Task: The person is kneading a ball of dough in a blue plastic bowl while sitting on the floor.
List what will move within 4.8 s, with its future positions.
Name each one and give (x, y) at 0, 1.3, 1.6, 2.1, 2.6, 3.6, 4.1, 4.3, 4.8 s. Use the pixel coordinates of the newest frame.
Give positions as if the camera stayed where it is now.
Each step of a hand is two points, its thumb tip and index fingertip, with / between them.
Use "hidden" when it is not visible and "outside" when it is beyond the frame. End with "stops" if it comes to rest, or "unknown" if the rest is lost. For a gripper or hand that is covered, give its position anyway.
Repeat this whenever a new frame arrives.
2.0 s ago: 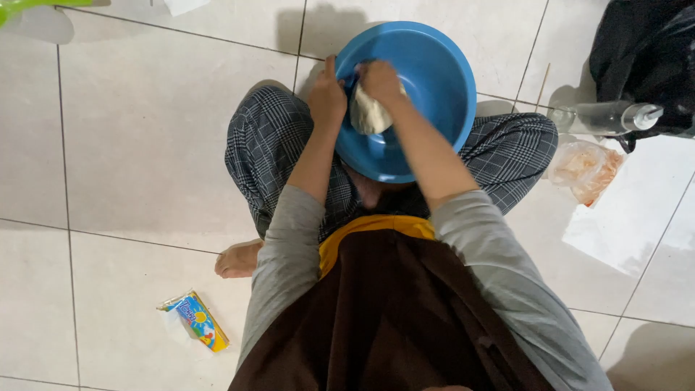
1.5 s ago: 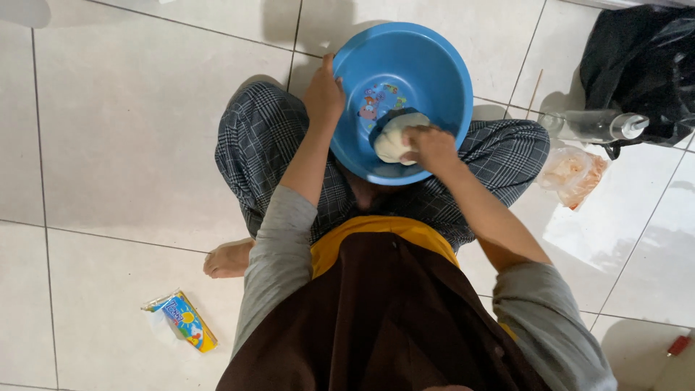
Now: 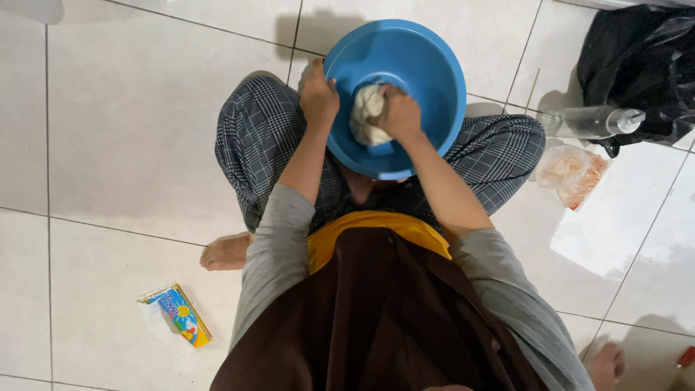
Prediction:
ball of pale dough: (370, 115) (379, 104) (363, 122) (370, 121) (362, 133) (371, 132) (379, 88) (372, 111) (363, 111)
right hand: (371, 121)/(382, 94) (403, 64)/(397, 77) (351, 118)/(356, 116) (364, 105)/(369, 91) (355, 139)/(356, 122) (371, 125)/(377, 109) (371, 114)/(374, 108) (372, 149)/(368, 142) (355, 84)/(366, 77)

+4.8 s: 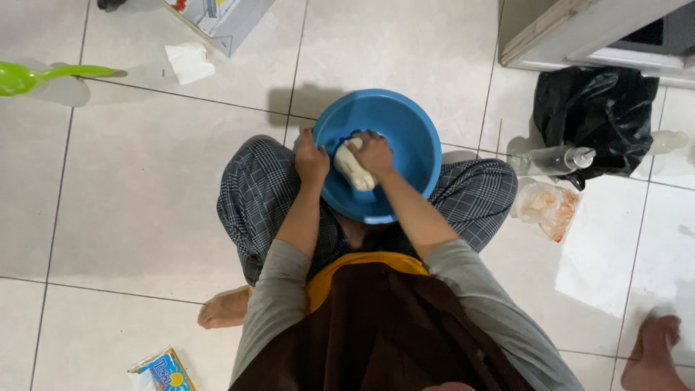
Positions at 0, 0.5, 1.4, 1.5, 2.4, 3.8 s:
ball of pale dough: (354, 165) (356, 168) (358, 171) (358, 171) (372, 135) (366, 176)
left hand: (320, 146)/(310, 129) (320, 146)/(306, 130) (318, 146)/(306, 135) (319, 146)/(306, 136) (320, 154)/(308, 142) (329, 126)/(316, 113)
right hand: (346, 143)/(355, 138) (352, 149)/(361, 142) (359, 160)/(365, 147) (360, 159)/(365, 147) (366, 161)/(359, 156) (345, 184)/(346, 163)

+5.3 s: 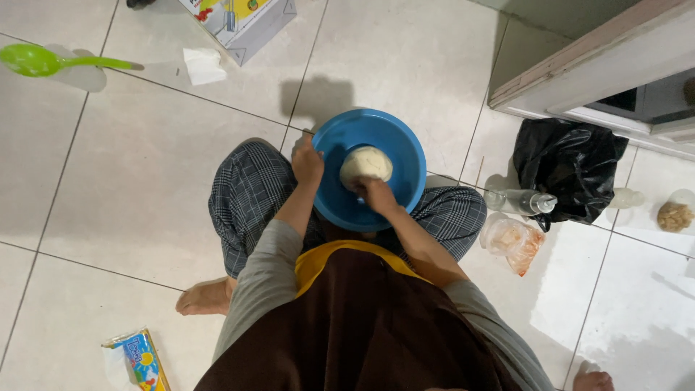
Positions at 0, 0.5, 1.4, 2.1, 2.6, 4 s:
ball of pale dough: (366, 168) (356, 170) (352, 192) (349, 195) (359, 181) (341, 199)
right hand: (356, 190)/(355, 186) (359, 143)/(364, 147) (334, 183)/(341, 176) (349, 206)/(352, 184) (356, 181)/(360, 162) (330, 205)/(337, 184)

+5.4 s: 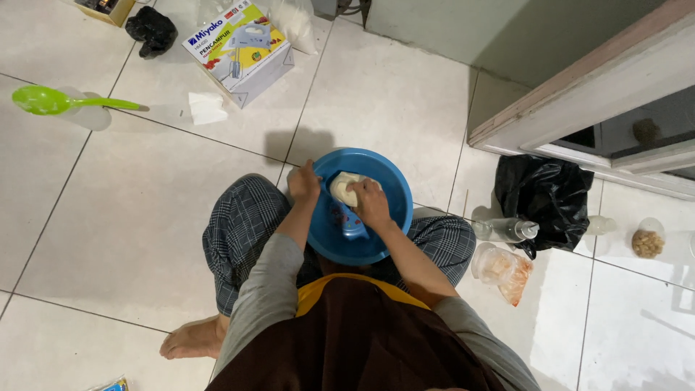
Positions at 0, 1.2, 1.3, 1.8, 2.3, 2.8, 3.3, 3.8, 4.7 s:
ball of pale dough: (347, 189) (349, 218) (345, 213) (344, 201) (349, 205) (350, 209) (347, 206) (351, 212) (348, 205)
right hand: (353, 208)/(350, 187) (332, 227)/(341, 210) (329, 217)/(337, 199) (327, 180)/(339, 177) (350, 196)/(367, 189) (346, 200)/(355, 196) (338, 167)/(347, 175) (324, 217)/(325, 209) (351, 173)/(351, 178)

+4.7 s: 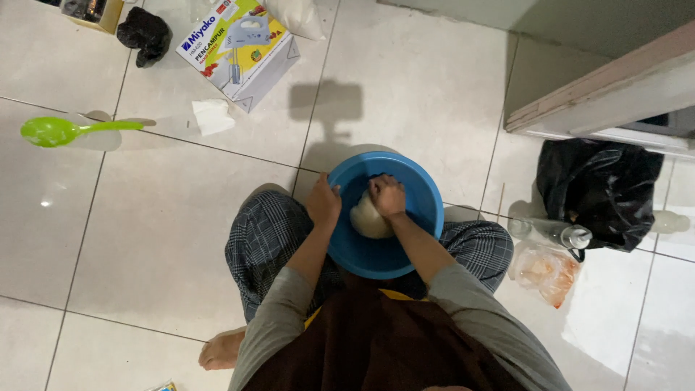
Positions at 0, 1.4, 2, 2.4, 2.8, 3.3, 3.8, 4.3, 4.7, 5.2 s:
ball of pale dough: (369, 215) (382, 212) (371, 222) (370, 241) (377, 221) (372, 217) (377, 227) (375, 209) (386, 229) (376, 210)
right hand: (371, 181)/(372, 185) (377, 234)/(377, 218) (367, 189)/(375, 196) (357, 251)/(358, 238) (376, 217)/(377, 199) (360, 205)/(356, 192) (379, 242)/(376, 217) (358, 188)/(369, 181) (352, 245)/(354, 240) (375, 223)/(396, 200)

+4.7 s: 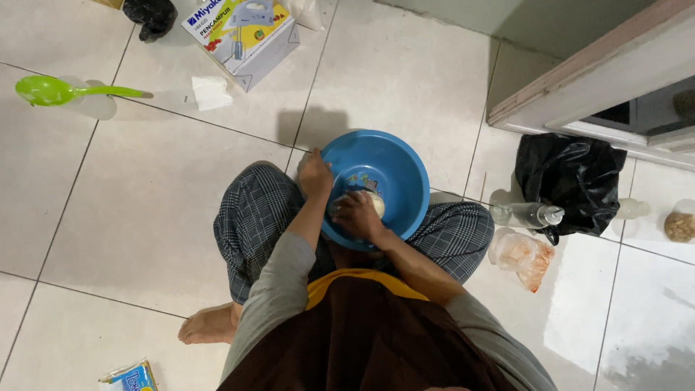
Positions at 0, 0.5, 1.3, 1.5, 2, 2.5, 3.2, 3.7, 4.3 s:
ball of pale dough: (366, 206) (357, 191) (369, 178) (369, 179) (365, 196) (358, 209) (354, 190) (360, 205) (375, 173)
right hand: (332, 220)/(335, 216) (356, 202)/(378, 183) (391, 183)/(389, 184) (398, 161)/(395, 163) (365, 175)/(367, 170) (337, 205)/(346, 194) (346, 164)/(355, 161) (354, 209)/(362, 188) (372, 205)/(366, 191)

